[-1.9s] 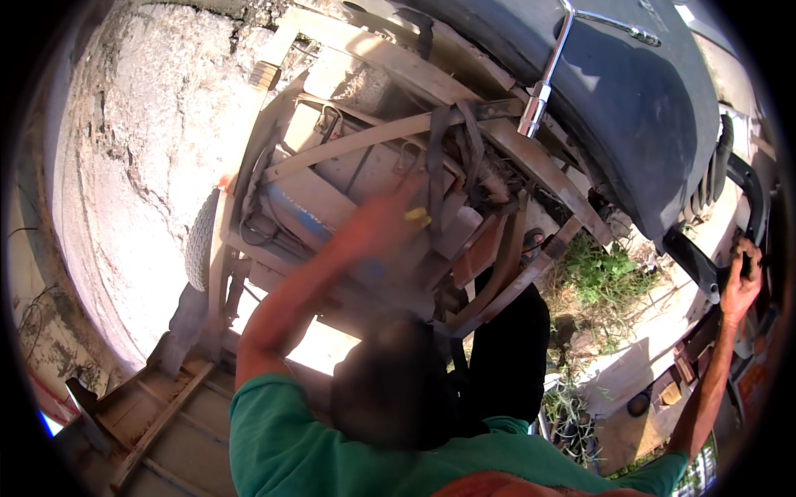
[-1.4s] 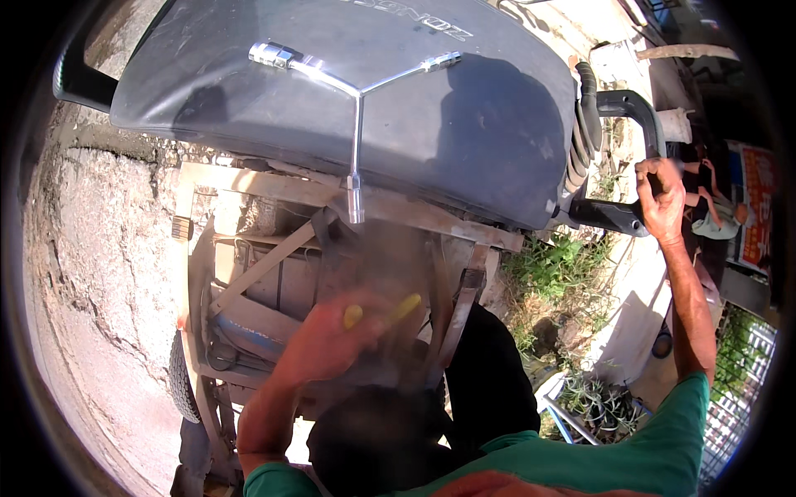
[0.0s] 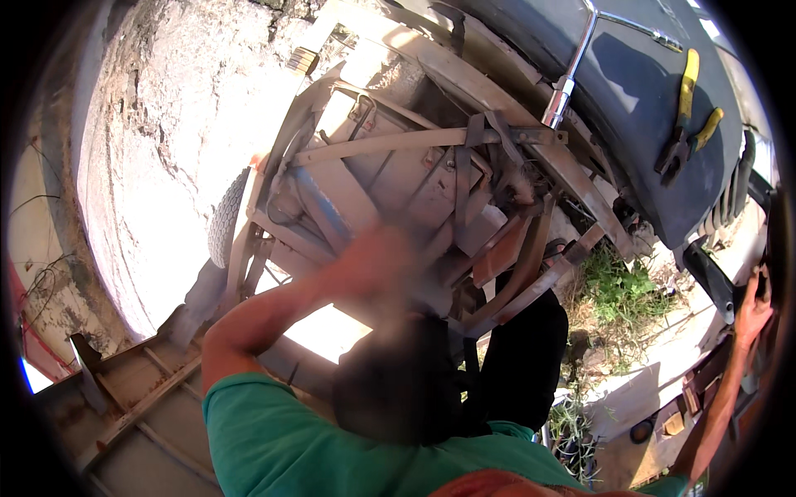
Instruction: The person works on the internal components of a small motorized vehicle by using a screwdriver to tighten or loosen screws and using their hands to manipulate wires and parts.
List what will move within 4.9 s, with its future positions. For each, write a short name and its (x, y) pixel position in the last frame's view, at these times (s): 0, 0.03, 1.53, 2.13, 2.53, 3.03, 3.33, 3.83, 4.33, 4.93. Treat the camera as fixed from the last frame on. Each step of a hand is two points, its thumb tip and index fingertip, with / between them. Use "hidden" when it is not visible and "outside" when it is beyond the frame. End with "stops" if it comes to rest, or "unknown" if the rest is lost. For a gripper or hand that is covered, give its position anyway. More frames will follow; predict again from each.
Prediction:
yellow-handled screwdriver: hidden hidden (513, 230) (513, 230) (498, 228) (579, 264) (627, 338) (525, 271) (400, 202) hidden
left hand: (413, 283)/(417, 260) (412, 281)/(416, 259) (704, 133)/(702, 101) (623, 21)/outside (605, 13)/outside (673, 117)/(684, 86) (698, 171)/(712, 136) (538, 300)/(534, 285) (394, 221)/(395, 189) (461, 250)/(466, 210)
right hand: (758, 276)/(761, 263) (758, 276)/(761, 264) (769, 278)/(767, 270) (545, 249)/(546, 241) (504, 222)/(508, 215) (573, 271)/(577, 263) (611, 356)/(628, 346) (555, 374)/(567, 368) (693, 212)/(709, 189) (694, 179)/(710, 173)

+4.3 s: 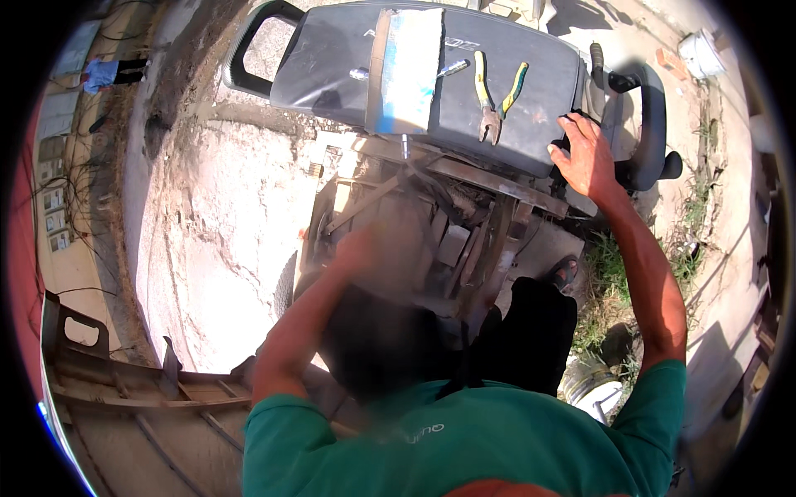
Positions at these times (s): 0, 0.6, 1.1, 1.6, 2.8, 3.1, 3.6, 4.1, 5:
left hand: (379, 241)/(378, 225) (404, 236)/(407, 219) (413, 226)/(416, 211) (409, 218)/(416, 208) (403, 210)/(400, 199) (414, 205)/(407, 189) (400, 210)/(393, 199) (386, 211)/(379, 198) (395, 205)/(389, 191)
right hand: (559, 145)/(564, 121) (559, 124)/(566, 110) (555, 125)/(562, 110) stops

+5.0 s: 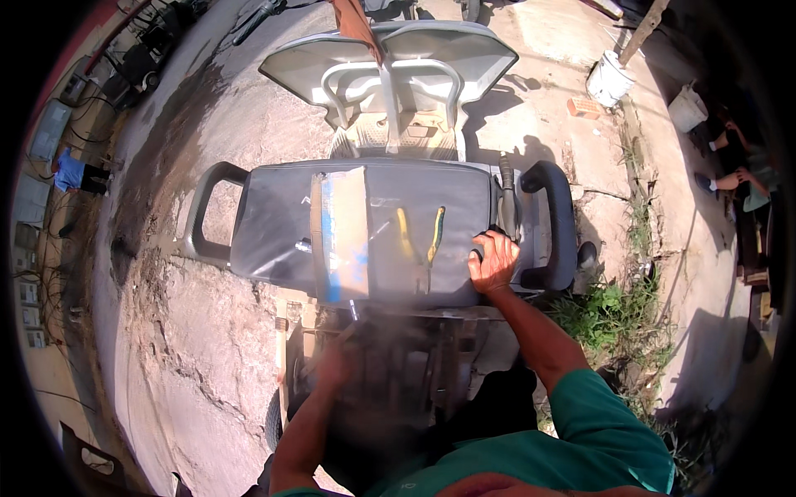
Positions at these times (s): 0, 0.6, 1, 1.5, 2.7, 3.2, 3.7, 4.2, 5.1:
yellow-handled screwdriver: hidden hidden hidden hidden (352, 363) (354, 389) (359, 423) (360, 425) (358, 417)
left hand: (354, 352)/(346, 340) (360, 349)/(351, 341) (356, 345)/(344, 336) (363, 343)/(351, 340) (354, 358)/(341, 360) (347, 390)/(345, 394) (355, 424)/(350, 428) (356, 426)/(350, 429) (357, 425)/(352, 420)
right hand: (473, 256)/(478, 240) (474, 255)/(480, 239) (469, 256)/(474, 238) (473, 246)/(480, 228) (538, 218)/(543, 214) (541, 215)/(545, 211) stops

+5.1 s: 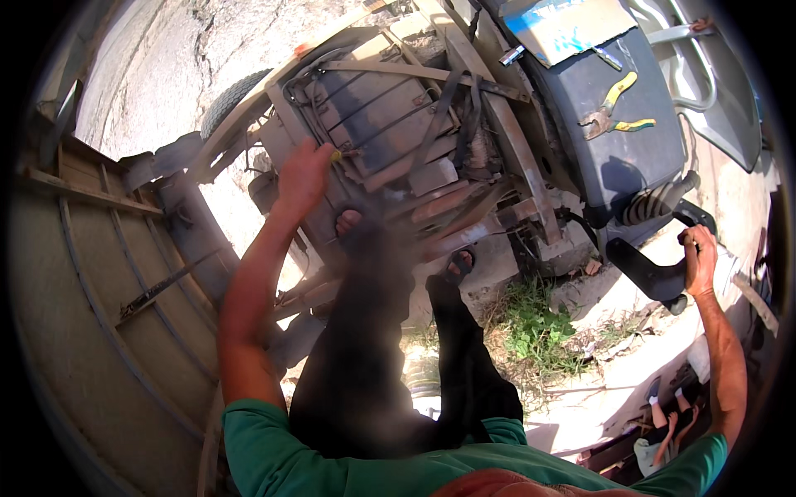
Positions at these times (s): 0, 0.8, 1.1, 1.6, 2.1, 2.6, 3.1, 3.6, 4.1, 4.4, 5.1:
yellow-handled screwdriver: (336, 155) (333, 164) (333, 167) (331, 158) (333, 151) (319, 154) (328, 152) (321, 151) (323, 151) (319, 150) (333, 154)
left hand: (324, 162)/(325, 152) (342, 171)/(344, 161) (331, 168)/(319, 169) (329, 162)/(317, 155) (329, 143)/(312, 147) (313, 154)/(302, 149) (322, 151)/(312, 145) (320, 147)/(308, 135) (320, 148)/(306, 139) (314, 149)/(304, 134) (331, 150)/(319, 137)
right hand: (688, 236)/(688, 242) (688, 241)/(689, 243) (687, 240)/(686, 241) (689, 241)/(688, 242) (682, 244)/(680, 248) (678, 245)/(677, 242) (676, 240)/(678, 235) (678, 238)/(679, 236) (674, 244)/(673, 245) (675, 238)/(674, 237) (679, 248)/(679, 244)

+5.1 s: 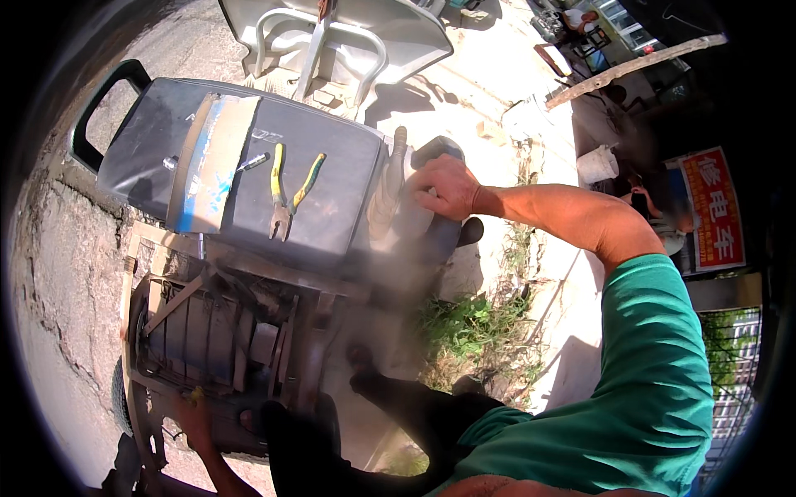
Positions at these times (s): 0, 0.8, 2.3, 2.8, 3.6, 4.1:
yellow-handled screwdriver: (197, 394) (187, 409) (192, 408) (192, 418) (241, 443) hidden
left hand: (193, 394)/(180, 391) (193, 397)/(179, 397) (195, 402)/(183, 402) (199, 416)/(189, 415) (231, 435)/(229, 442) (214, 377)/(210, 373)
right hand: (419, 200)/(419, 195) (418, 185)/(421, 186) (418, 188)/(423, 189) (419, 181)/(424, 182) stops

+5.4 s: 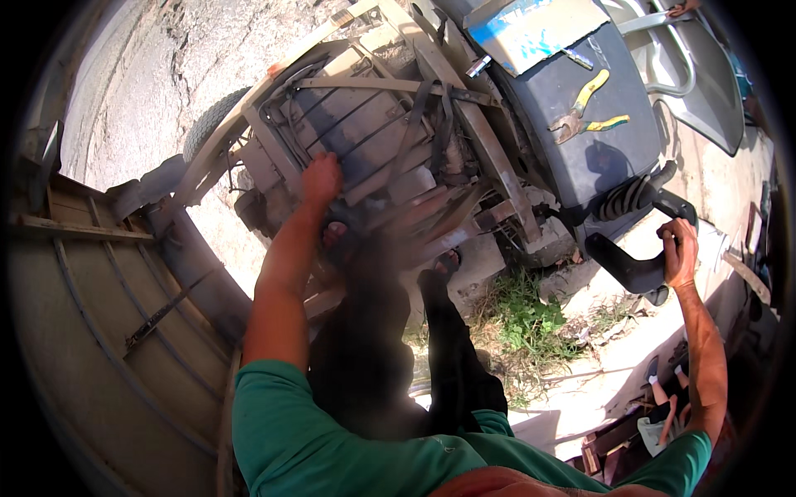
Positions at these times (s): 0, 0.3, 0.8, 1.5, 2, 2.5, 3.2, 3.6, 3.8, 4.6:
yellow-handled screwdriver: hidden hidden (312, 246) (312, 246) (312, 246) (312, 246) (312, 246) (308, 239) (299, 238) (379, 131)
left hand: (336, 165)/(333, 163) (336, 167)/(332, 163) (325, 139)/(329, 139) (403, 131)/(395, 130) (402, 130)/(400, 127) (545, 95)/(552, 84) (301, 201)/(298, 192) (319, 247)/(308, 248) (305, 240)/(295, 242) (376, 142)/(370, 127)

